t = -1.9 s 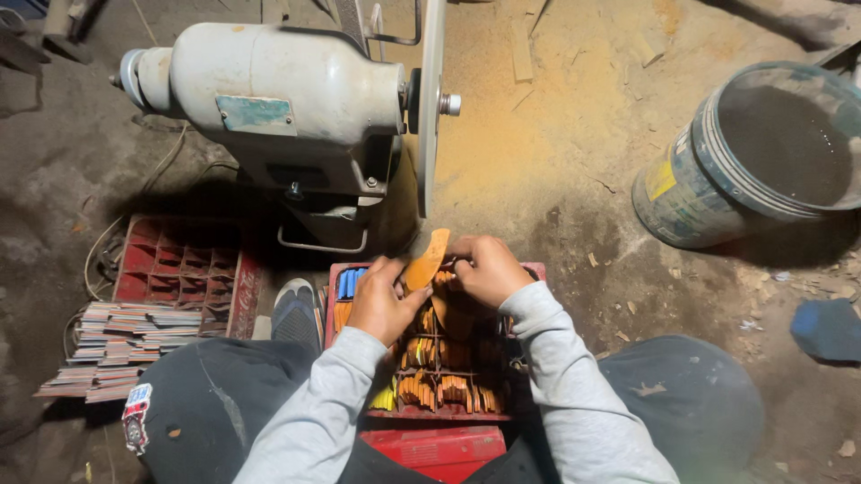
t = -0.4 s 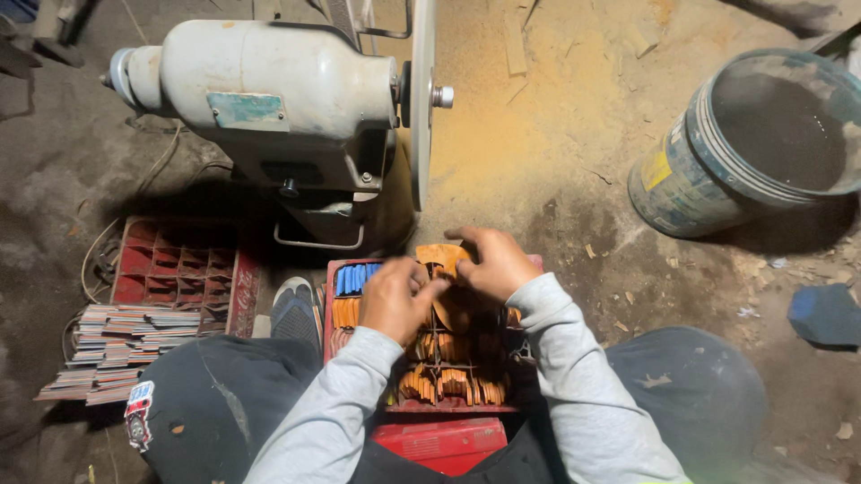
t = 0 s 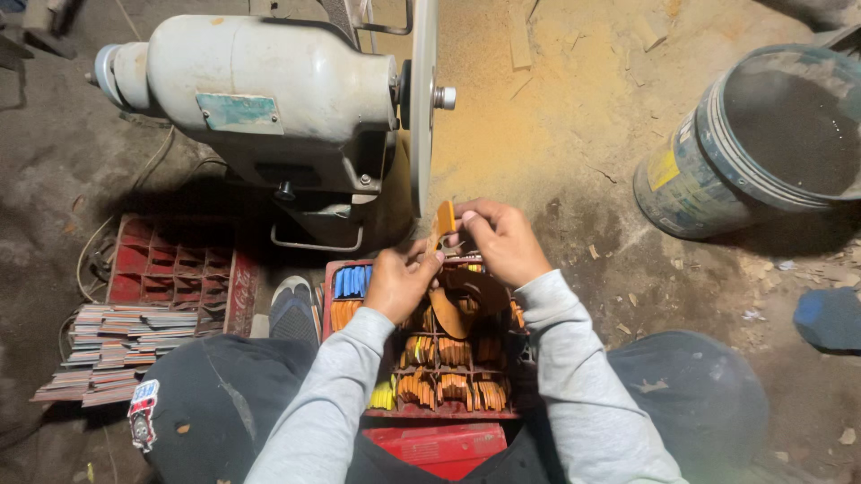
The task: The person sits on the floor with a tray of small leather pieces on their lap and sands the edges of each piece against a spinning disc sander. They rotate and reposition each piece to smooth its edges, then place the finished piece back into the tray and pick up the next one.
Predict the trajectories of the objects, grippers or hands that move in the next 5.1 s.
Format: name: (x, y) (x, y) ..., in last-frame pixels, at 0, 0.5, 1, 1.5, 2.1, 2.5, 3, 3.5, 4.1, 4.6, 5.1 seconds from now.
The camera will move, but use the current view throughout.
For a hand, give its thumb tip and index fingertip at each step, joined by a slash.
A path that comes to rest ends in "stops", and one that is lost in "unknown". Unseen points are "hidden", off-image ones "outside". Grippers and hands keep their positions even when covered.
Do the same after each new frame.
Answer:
curved orange leather piece: (443, 226) (429, 200) (437, 235) (431, 198) (436, 242) (434, 208) (432, 211) (449, 223) (431, 227) (436, 258) (449, 218)
left hand: (443, 256)/(444, 245) (435, 225)/(436, 233) (431, 265)/(415, 251) (435, 223)/(437, 233) (435, 264)/(420, 250) (438, 232)/(443, 246) (431, 241)/(436, 252) (444, 251)/(448, 240) (436, 248)/(439, 262) (416, 274)/(406, 249) (448, 254)/(453, 253)
right hand: (463, 214)/(446, 211) (453, 213)/(431, 186) (463, 243)/(452, 240) (443, 215)/(428, 186) (457, 247)/(442, 241) (453, 217)/(440, 200) (438, 235)/(436, 213) (461, 232)/(452, 222) (441, 241)/(437, 223) (477, 249)/(456, 240) (470, 225)/(453, 216)

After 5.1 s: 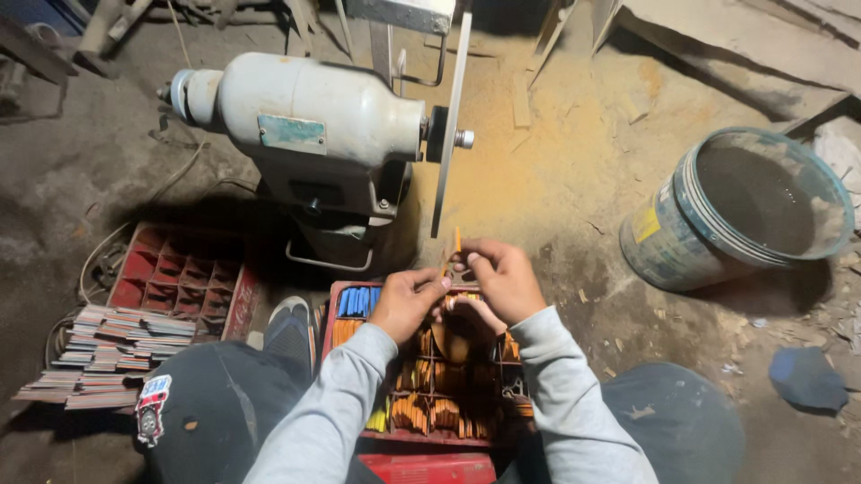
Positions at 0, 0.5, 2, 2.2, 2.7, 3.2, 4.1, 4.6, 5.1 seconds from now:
curved orange leather piece: (453, 249) (438, 241) (441, 281) (439, 292) (450, 255) (438, 237) (426, 286) (433, 281) (442, 235)
left hand: (450, 281)/(454, 281) (439, 264)/(441, 271) (425, 294)/(415, 275) (430, 302)/(426, 277) (440, 295)/(431, 265) (443, 258)/(445, 251) (412, 312)/(410, 277) (428, 309)/(415, 276) (445, 269)/(450, 265)
right hand: (472, 256)/(457, 247) (459, 249)/(445, 233) (474, 275)/(456, 271) (461, 288)/(453, 277) (444, 273)/(458, 258) (457, 243)/(442, 214) (455, 302)/(433, 290) (454, 294)/(442, 291) (460, 255)/(447, 229)

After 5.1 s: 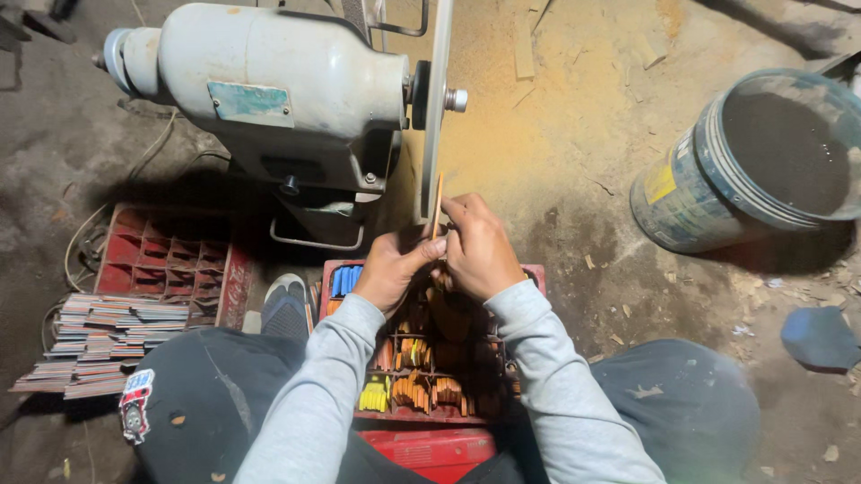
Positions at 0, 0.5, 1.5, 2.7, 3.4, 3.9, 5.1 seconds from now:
curved orange leather piece: (437, 208) (433, 207) (471, 274) hidden (489, 282) hidden hidden
curved orange leather piece: (446, 322) (446, 322) (446, 322) (446, 322) (444, 305) (442, 292) (432, 203)
left hand: (442, 245)/(447, 239) (433, 246)/(437, 247) (442, 340)/(428, 312) (437, 332)/(422, 307) (418, 315)/(407, 296) (429, 296)/(424, 278) (433, 242)/(437, 233)
right hand: (457, 229)/(442, 201) (446, 231)/(434, 209) (493, 269)/(486, 261) (457, 290)/(468, 262) (443, 319)/(442, 302) (455, 288)/(444, 282) (447, 224)/(435, 193)

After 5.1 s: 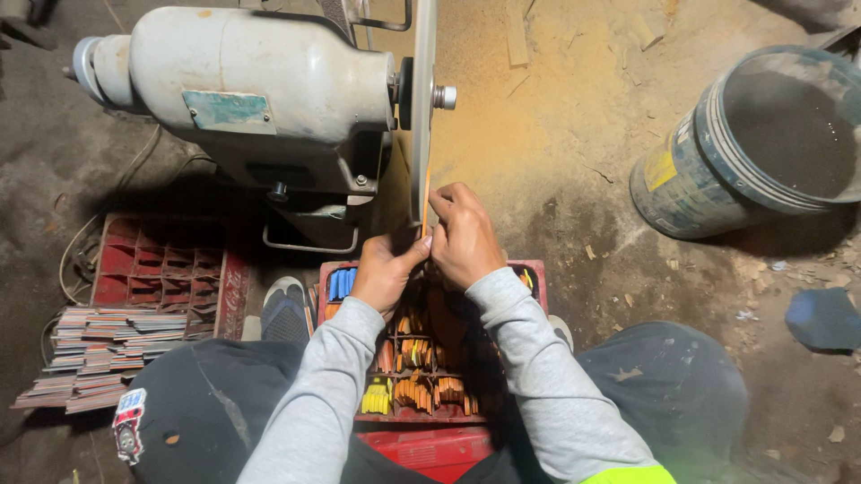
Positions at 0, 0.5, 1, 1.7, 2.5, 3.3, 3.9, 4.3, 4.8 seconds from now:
curved orange leather piece: (425, 206) (437, 235) (426, 200) (437, 238) (425, 214) (430, 202) (430, 248) (431, 212) (426, 211)
left hand: (429, 241)/(433, 231) (436, 271)/(427, 255) (431, 234)/(430, 227) (434, 276)/(425, 253) (425, 250)/(429, 246) (432, 238)/(435, 231) (423, 283)/(413, 260) (434, 249)/(437, 243) (427, 247)/(430, 249)
right hand: (443, 224)/(429, 191) (459, 239)/(448, 222) (431, 226)/(426, 174) (460, 243)/(442, 225) (430, 235)/(426, 188) (446, 217)/(432, 176) (454, 267)/(432, 257) (448, 231)/(434, 196) (425, 235)/(426, 197)

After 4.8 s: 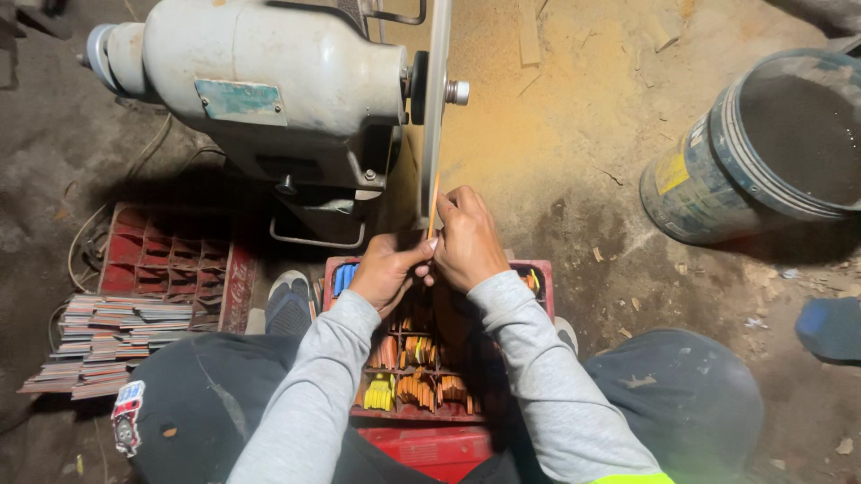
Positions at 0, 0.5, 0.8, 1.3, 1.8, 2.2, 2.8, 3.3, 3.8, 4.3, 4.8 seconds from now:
curved orange leather piece: (433, 208) (440, 256) (442, 248) (453, 265) (438, 212) (436, 206) (441, 241) (437, 221) (434, 245) (437, 230) (432, 258)
left hand: (434, 244)/(436, 246) (417, 287)/(415, 260) (435, 284)/(426, 261) (455, 297)/(438, 243) (448, 248)/(447, 229) (442, 240)/(445, 221) (455, 279)/(442, 246) (441, 242)/(445, 223) (442, 278)/(418, 243) (441, 256)/(445, 231) (418, 285)/(403, 243)
right hand: (432, 232)/(434, 194) (467, 280)/(443, 261) (458, 271)/(449, 240) (472, 259)/(470, 238) (469, 224)/(450, 197) (465, 222)/(441, 188) (470, 238)/(453, 228) (460, 213)/(443, 189) (465, 255)/(450, 246) (459, 228)/(443, 205) (481, 249)/(460, 240)

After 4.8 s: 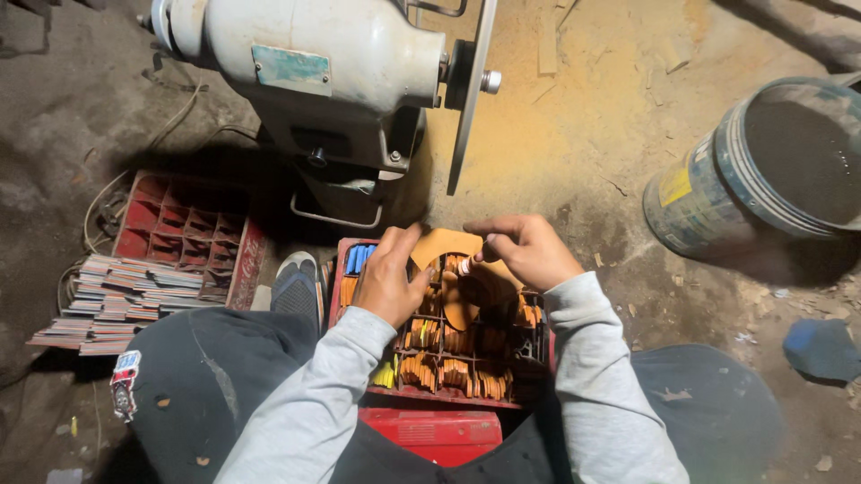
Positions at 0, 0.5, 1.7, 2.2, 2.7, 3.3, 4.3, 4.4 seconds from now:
curved orange leather piece: (444, 243) (462, 245) (496, 248) (486, 261) (477, 260) hidden hidden hidden
curved orange leather piece: (455, 307) (455, 307) (455, 307) (455, 307) (455, 307) (455, 307) (459, 240) (462, 237)
left hand: (428, 269)/(418, 227) (423, 257)/(425, 222) (437, 259)/(435, 234) (448, 278)/(441, 255) (451, 291)/(442, 264) (449, 292)/(434, 270) (460, 276)/(446, 245) (459, 273)/(447, 234)
right hand: (491, 238)/(472, 230) (479, 265)/(483, 259) (514, 252)/(515, 237) (508, 262)/(511, 256) (486, 286)/(495, 254) (472, 281)/(486, 249) (466, 262)/(474, 224) (466, 259)/(475, 219)

